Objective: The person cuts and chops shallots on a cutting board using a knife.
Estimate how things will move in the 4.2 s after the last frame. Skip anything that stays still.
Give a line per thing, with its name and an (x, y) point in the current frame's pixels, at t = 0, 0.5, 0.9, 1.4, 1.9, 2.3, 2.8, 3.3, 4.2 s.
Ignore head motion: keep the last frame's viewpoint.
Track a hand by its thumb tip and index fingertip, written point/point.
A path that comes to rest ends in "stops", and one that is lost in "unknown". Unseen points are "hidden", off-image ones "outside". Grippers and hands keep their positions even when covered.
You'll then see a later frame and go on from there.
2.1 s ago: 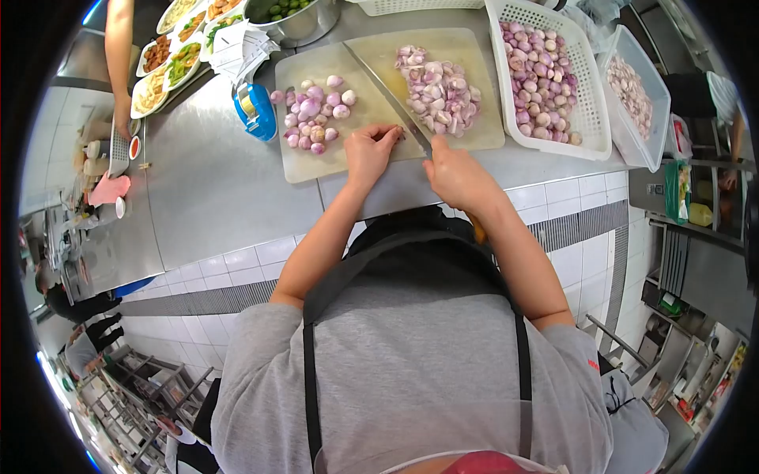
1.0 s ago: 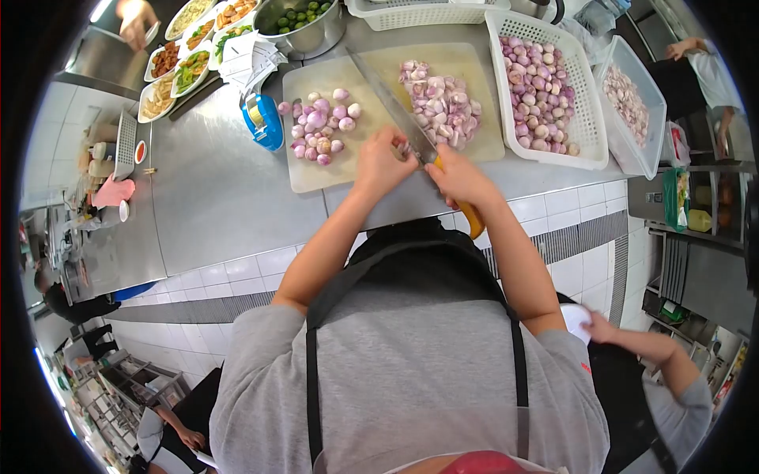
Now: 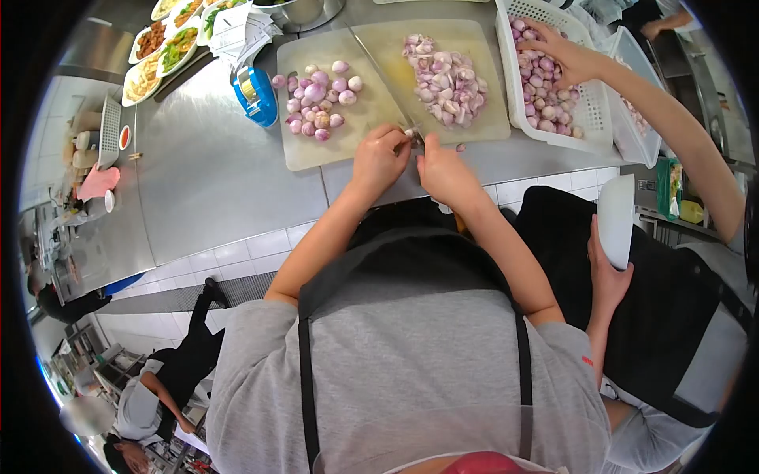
large knife with yellow handle: (414, 128) (411, 128) (412, 126) (410, 130) (452, 106) (438, 124) (436, 131) (427, 137) (431, 140)
left hand: (409, 140)/(408, 137) (407, 139)/(404, 137) (406, 139)/(404, 137) (406, 140)/(404, 137) (406, 139)/(419, 132) (399, 135)/(408, 131) (404, 134)/(406, 129) (401, 124)/(398, 119) (413, 128)/(410, 121)
right hand: (420, 156)/(432, 146) (417, 155)/(429, 145) (421, 153)/(433, 142) (416, 160)/(427, 146) (461, 129)/(467, 121) (448, 148)/(455, 142) (446, 159)/(455, 155) (434, 166)/(445, 159) (437, 170)/(449, 163)

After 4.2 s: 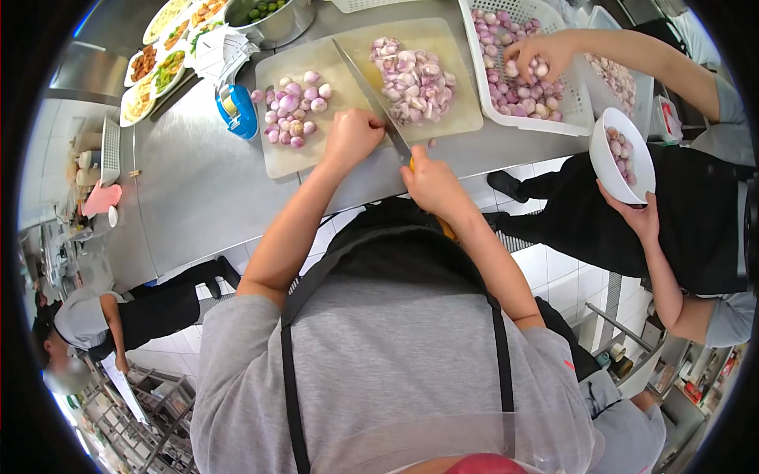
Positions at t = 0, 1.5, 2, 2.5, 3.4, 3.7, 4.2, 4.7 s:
large knife with yellow handle: (396, 136) (401, 136) (391, 136) (390, 135) (386, 135) (387, 133) stops
peeled shallot: (381, 128) (358, 115) (353, 140) (370, 133) (372, 138) stops
left hand: (381, 127)/(378, 121) (362, 116)/(360, 109) (359, 143)/(363, 135) (372, 126)/(369, 122) (376, 125)/(375, 125) stops
right hand: (404, 165)/(417, 157) (408, 158)/(419, 153) (397, 161)/(409, 155) (396, 161)/(410, 152) (395, 162)/(406, 153) (396, 161)/(408, 151) (392, 156)/(407, 146) (387, 152)/(399, 142)

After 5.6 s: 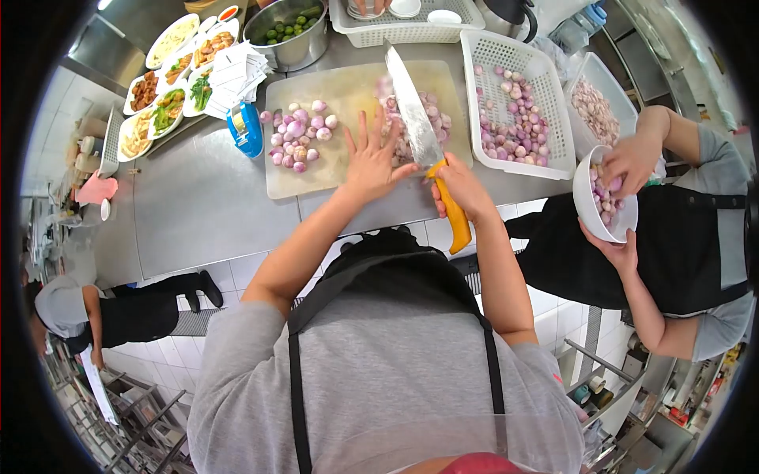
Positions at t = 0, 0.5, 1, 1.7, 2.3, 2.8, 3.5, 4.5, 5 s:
large knife with yellow handle: (426, 145) (418, 150) (444, 160) (451, 142) (453, 137) (389, 157) (379, 162) stops
peeled shallot: hidden hidden hidden hidden hidden (316, 109) (362, 162) stops
small shallot slice: (426, 180) (426, 180) (426, 180) (416, 181) (413, 119) hidden hidden hidden hidden
right hand: (437, 170)/(434, 168) (436, 179)/(452, 162) (449, 184)/(463, 166) (458, 182)/(469, 168) (459, 178)/(470, 164) (402, 194)/(409, 176) (391, 194)/(400, 177) (382, 189)/(392, 178) (379, 185)/(390, 170)

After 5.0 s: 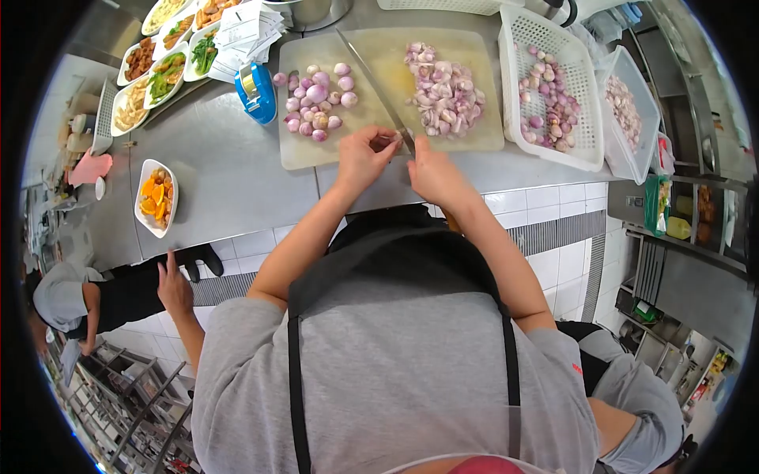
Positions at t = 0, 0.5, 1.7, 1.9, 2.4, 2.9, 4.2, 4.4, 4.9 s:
right hand: (409, 159)/(420, 144) (420, 159)/(429, 145) (421, 159)/(430, 145) (417, 161)/(428, 147) (416, 163)/(423, 146) (417, 165)/(424, 148) (424, 163)/(428, 144) (418, 162)/(427, 140) (414, 168)/(423, 155)

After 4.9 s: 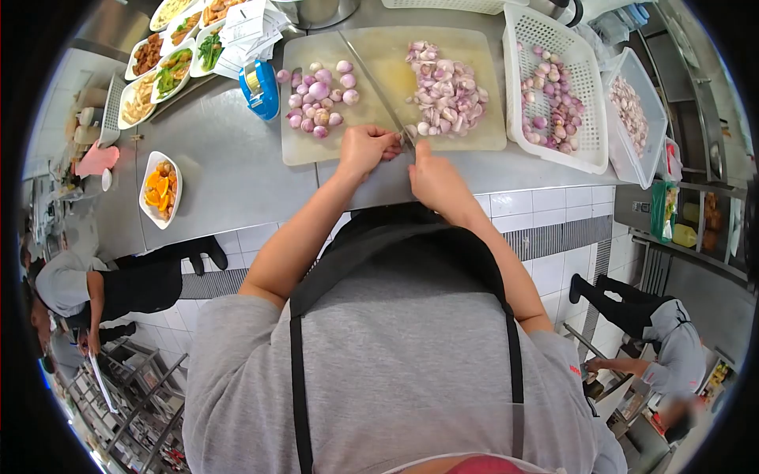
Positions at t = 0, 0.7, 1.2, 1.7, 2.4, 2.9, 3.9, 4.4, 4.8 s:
large knife with yellow handle: (403, 132) (406, 133) (405, 134) (401, 131) (423, 120) (417, 119) (432, 124) (410, 136) (419, 133)
white dish of food with orange slices: (160, 190) (160, 190) (160, 190) (160, 190) (160, 190) (163, 176) (169, 129) stops
peeled purple shallot: hidden hidden hidden hidden hidden hidden (355, 100) (363, 115) (395, 135)
left hand: (398, 130)/(397, 134) (397, 131)/(397, 135) (397, 131)/(396, 135) (396, 131)/(396, 135) (338, 107)/(338, 103) (159, 207)/(166, 204) (359, 101)/(354, 90) (365, 117)/(363, 103) (399, 139)/(395, 127)
right hand: (413, 166)/(423, 153) (415, 164)/(427, 150) (417, 164)/(427, 150) (412, 165)/(423, 153) (427, 149)/(436, 145) (426, 155)/(435, 151) (439, 156)/(448, 144) (421, 160)/(430, 149) (431, 162)/(440, 149)

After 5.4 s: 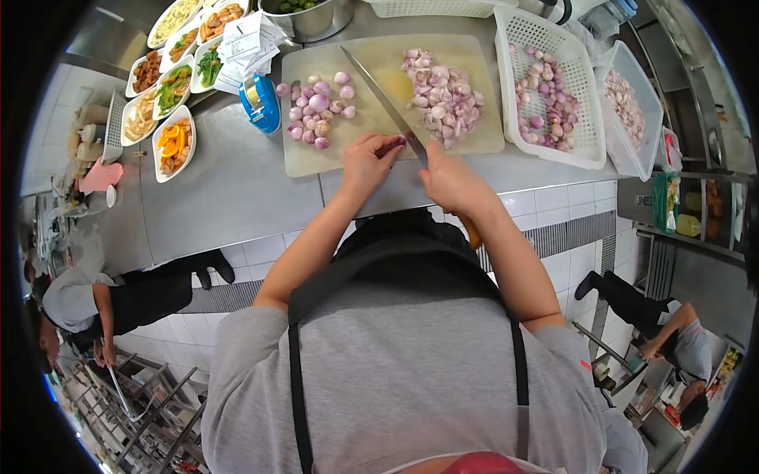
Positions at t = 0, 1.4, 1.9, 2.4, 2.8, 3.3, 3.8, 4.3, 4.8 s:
right hand: (424, 169)/(430, 156) (431, 166)/(437, 153) (418, 169)/(427, 151) (419, 168)/(424, 138) (415, 170)/(421, 142) (414, 163)/(421, 142) (430, 163)/(440, 152) (434, 175)/(439, 164) (422, 168)/(427, 157)

